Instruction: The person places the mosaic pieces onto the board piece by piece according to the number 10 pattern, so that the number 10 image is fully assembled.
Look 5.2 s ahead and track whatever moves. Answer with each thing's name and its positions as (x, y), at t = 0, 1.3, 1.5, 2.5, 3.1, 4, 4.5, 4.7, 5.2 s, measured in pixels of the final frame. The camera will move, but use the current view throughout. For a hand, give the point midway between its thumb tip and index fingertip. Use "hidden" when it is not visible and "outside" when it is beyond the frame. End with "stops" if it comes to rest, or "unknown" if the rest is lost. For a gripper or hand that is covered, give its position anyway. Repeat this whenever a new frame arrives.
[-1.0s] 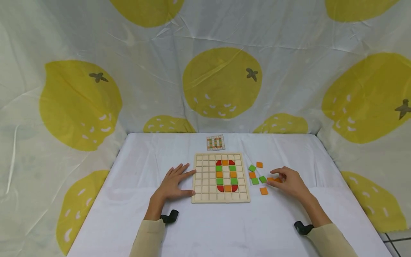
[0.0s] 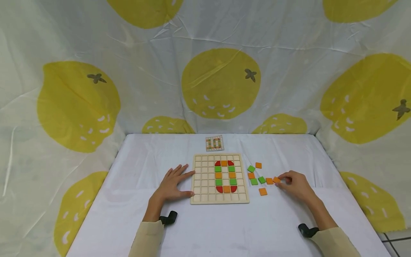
orange square tile: (276, 180) (223, 162) (215, 162) (198, 164) stops
right hand: (275, 182) (219, 164) (212, 164) (194, 165) (196, 163) (229, 163) (243, 167) (246, 168) (248, 170)

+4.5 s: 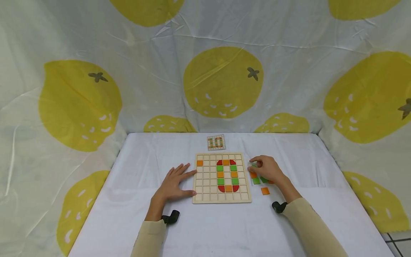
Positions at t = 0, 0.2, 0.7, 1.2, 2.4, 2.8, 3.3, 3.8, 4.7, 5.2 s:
green square tile: (254, 166) (254, 167) (254, 168) (252, 165) (221, 158) (211, 160) (206, 163) stops
right hand: (245, 166) (248, 168) (250, 170) (249, 166) (216, 160) (206, 162) (201, 164) (201, 163) (211, 161) (227, 162)

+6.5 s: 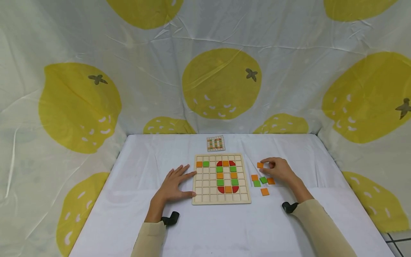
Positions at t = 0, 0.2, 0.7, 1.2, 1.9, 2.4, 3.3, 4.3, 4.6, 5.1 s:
orange square tile: (260, 166) (260, 166) (260, 166) (249, 162) (220, 164) (210, 170) (205, 170) stops
right hand: (257, 167) (258, 168) (257, 168) (245, 164) (217, 166) (206, 171) (202, 171) (219, 167) (231, 168) (248, 175)

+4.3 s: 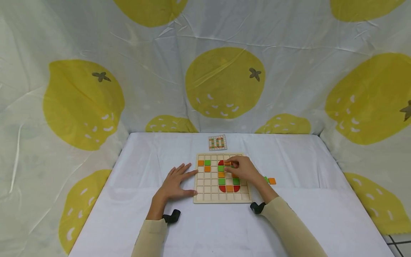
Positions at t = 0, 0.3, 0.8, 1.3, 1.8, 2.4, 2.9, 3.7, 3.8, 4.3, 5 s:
green square tile: (266, 179) (266, 179) (266, 179) (266, 179) (265, 179) (257, 173) (238, 169) (211, 173) (209, 174) stops
right hand: (221, 166) (232, 168) (249, 174) (260, 180) (263, 182) (254, 175) (234, 171) (207, 175) (205, 176) (203, 177) (211, 174)

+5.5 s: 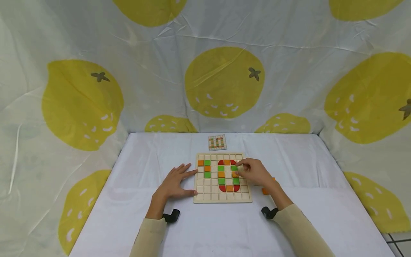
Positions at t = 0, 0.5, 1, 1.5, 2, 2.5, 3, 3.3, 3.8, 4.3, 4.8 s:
orange square tile: (273, 179) (273, 179) (273, 179) (272, 180) (272, 180) (264, 175) (248, 173) (235, 173) (218, 176) (209, 181) (206, 181)
right hand: (232, 170) (255, 176) (267, 182) (268, 182) (269, 182) (260, 178) (244, 175) (232, 175) (214, 178) (204, 183) (202, 183)

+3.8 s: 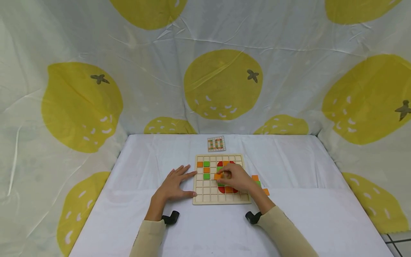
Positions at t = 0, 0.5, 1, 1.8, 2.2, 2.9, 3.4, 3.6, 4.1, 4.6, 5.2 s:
orange square tile: (217, 177) (208, 182) stops
green square tile: (258, 183) (258, 183) (258, 183) (258, 183) hidden hidden (257, 183) (257, 183) (257, 182) (255, 178) (238, 177)
right hand: (213, 180) (203, 184) (201, 184) (207, 182) (223, 178) (248, 181) (256, 185) (256, 184) (255, 185) (252, 180) (235, 180)

